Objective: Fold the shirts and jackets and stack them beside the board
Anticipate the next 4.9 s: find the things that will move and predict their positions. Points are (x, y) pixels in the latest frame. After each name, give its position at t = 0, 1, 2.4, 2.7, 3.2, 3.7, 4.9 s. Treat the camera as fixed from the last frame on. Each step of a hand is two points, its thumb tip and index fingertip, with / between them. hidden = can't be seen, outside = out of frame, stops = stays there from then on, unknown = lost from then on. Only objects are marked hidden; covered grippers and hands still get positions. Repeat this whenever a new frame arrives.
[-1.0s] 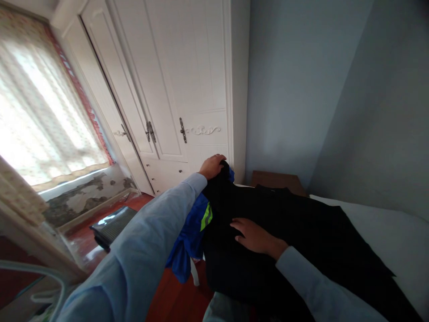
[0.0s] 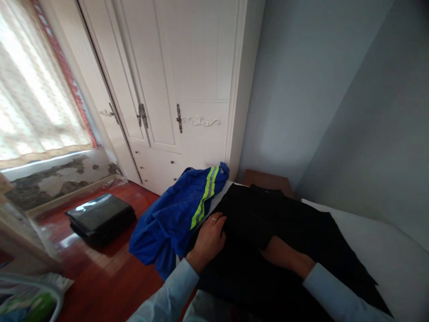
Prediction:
black short-sleeved shirt: (282, 234) (257, 233) (271, 254) (267, 256) (264, 255) (262, 256) (271, 240)
left hand: (220, 230)/(227, 217) (209, 218)/(214, 207) (224, 222)/(226, 217) (225, 224)/(226, 218) (226, 226)/(226, 219) stops

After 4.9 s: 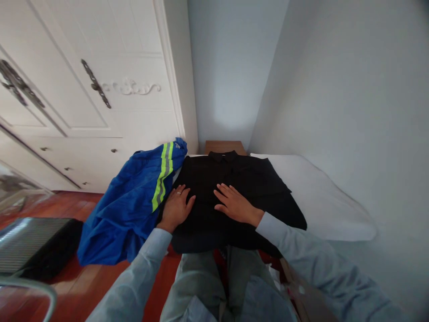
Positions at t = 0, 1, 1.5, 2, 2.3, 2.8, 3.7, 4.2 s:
black short-sleeved shirt: (231, 192) (228, 200) (228, 198) (229, 204) (232, 212) stops
left hand: (194, 196)/(191, 190) (176, 250)/(171, 243) (188, 249)/(182, 240) (175, 267)/(175, 260) (174, 276)/(176, 267) (178, 278)/(179, 267) (180, 272)/(180, 265) (179, 277)/(180, 269)
right hand: (215, 205)/(213, 188) (288, 260)/(284, 251) unknown

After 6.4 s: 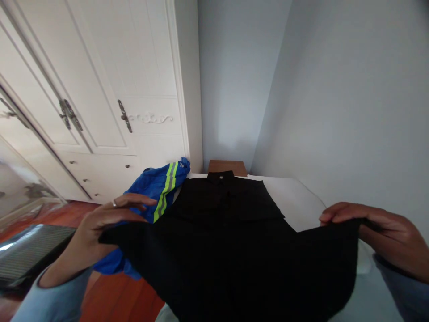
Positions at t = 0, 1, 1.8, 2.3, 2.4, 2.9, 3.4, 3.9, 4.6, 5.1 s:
black short-sleeved shirt: (228, 237) (227, 205) (224, 198) (227, 199) (227, 203) (232, 213) (226, 218) (223, 221) (225, 218) (225, 215)
right hand: (346, 223)/(333, 223) (260, 176)/(261, 176) (282, 217)/(282, 216) (291, 213)/(295, 219) (294, 218)/(299, 225) (288, 211)/(289, 210) (222, 184)/(223, 176) (221, 190)/(223, 183) (238, 187)/(242, 180) (232, 209)/(230, 195)

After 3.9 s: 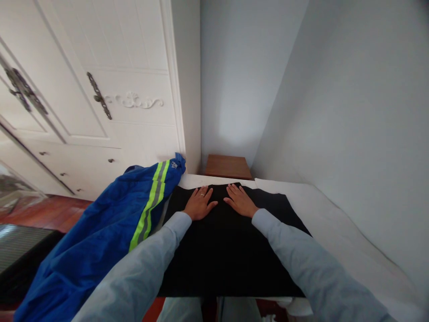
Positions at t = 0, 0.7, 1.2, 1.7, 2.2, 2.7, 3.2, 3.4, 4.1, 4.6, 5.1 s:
black short-sleeved shirt: (225, 240) (227, 235) (228, 235) (230, 236) (237, 239) (234, 244) (234, 244) (234, 244) (228, 238) stops
left hand: (217, 202)/(212, 190) (216, 201)/(212, 188) (216, 201)/(212, 188) (212, 195)/(209, 187) (207, 239)/(206, 218) (174, 282)/(173, 247) unknown
right hand: (223, 199)/(225, 189) (244, 194)/(247, 185) (238, 230)/(235, 207) (280, 256)/(271, 231) (273, 257)/(268, 231) (259, 265)/(252, 238) outside/(260, 303) outside/(225, 311) (333, 251)/(317, 245) (297, 204)/(291, 212) (269, 195)/(269, 195)

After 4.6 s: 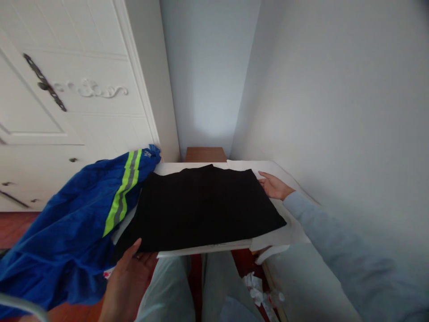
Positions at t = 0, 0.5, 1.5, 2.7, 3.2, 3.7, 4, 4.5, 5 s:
black short-sleeved shirt: (201, 206) (202, 207) (291, 208) (275, 197) (275, 196) (281, 195) (277, 200) (279, 202) (277, 204)
left hand: (141, 241)/(144, 231) (140, 219)/(134, 211) (204, 160)/(204, 152) (234, 154)/(233, 153) (233, 167)/(228, 166) (264, 213)/(264, 218) (270, 223)/(260, 221) (268, 233)/(261, 233) (268, 234)/(259, 232)
right hand: (257, 174)/(252, 181) (236, 171)/(236, 171) (353, 185)/(334, 175) (332, 221)/(329, 230) (317, 233)/(305, 229) (294, 230)/(293, 229) (319, 234)/(316, 229) (334, 229)/(329, 226) (323, 197)/(314, 198)

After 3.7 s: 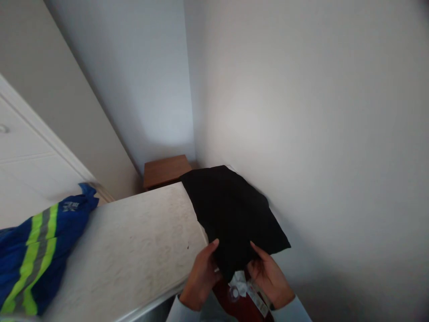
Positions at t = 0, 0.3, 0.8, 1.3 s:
left hand: (219, 241)/(222, 241) (224, 252)/(220, 246) (225, 261)/(223, 256) (226, 261)/(222, 254)
right hand: (248, 243)/(249, 240) (267, 240)/(265, 233) (276, 233)/(273, 227) (267, 201)/(262, 203)

